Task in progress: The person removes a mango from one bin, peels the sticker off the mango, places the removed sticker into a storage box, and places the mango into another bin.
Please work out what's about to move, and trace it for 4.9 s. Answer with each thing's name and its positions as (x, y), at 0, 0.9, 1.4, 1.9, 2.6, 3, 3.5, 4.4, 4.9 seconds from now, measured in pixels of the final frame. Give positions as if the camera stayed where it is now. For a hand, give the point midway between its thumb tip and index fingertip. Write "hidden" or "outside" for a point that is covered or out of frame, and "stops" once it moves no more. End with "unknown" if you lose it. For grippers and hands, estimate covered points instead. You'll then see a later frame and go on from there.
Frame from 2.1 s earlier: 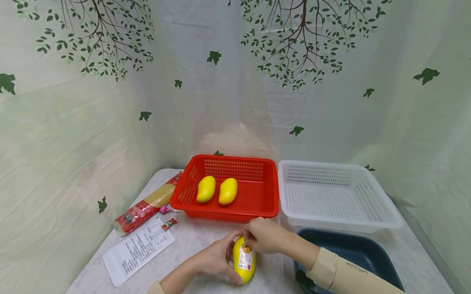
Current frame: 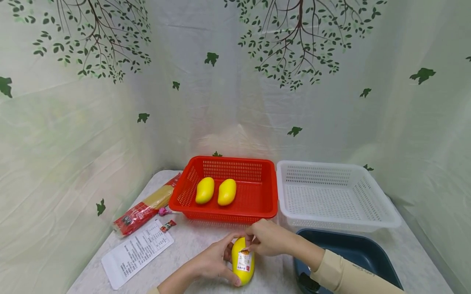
white printed fruit sticker: (244, 260) (245, 261) (245, 262) (245, 263) (247, 264) (249, 263) (252, 263) (293, 245) (331, 254)
right hand: (242, 250) (244, 253) (246, 254) (246, 257) (249, 257) (251, 258) (252, 255) (291, 240) (326, 251)

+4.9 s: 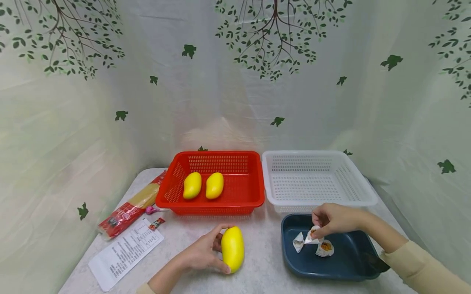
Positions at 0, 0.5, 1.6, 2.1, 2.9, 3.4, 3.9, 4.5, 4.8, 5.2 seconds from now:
yellow mango: (233, 250) (233, 249) (232, 249) (233, 249) (232, 249) (231, 249) (228, 245) (228, 234) (226, 224) (223, 203)
white printed fruit sticker: (313, 236) (341, 256) hidden (349, 259) (347, 256) (347, 256) hidden hidden hidden hidden
left hand: (226, 246) (226, 247) (226, 246) (226, 246) (226, 246) (225, 245) (222, 241) (220, 230) (219, 221) (215, 201)
right hand: (309, 233) (334, 251) unknown

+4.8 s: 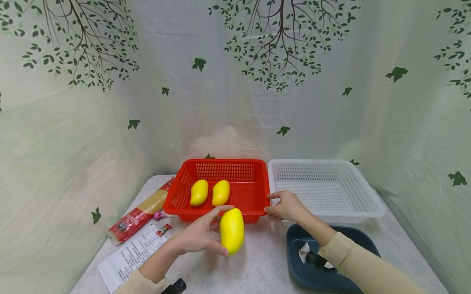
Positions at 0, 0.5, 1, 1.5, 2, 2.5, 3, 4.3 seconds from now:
yellow mango: (232, 230) (229, 209) (232, 193) (237, 180) (242, 178) (242, 184) (242, 191) (248, 192)
left hand: (225, 227) (221, 207) (226, 192) (232, 177) (237, 176) (237, 183) (238, 189) (242, 189)

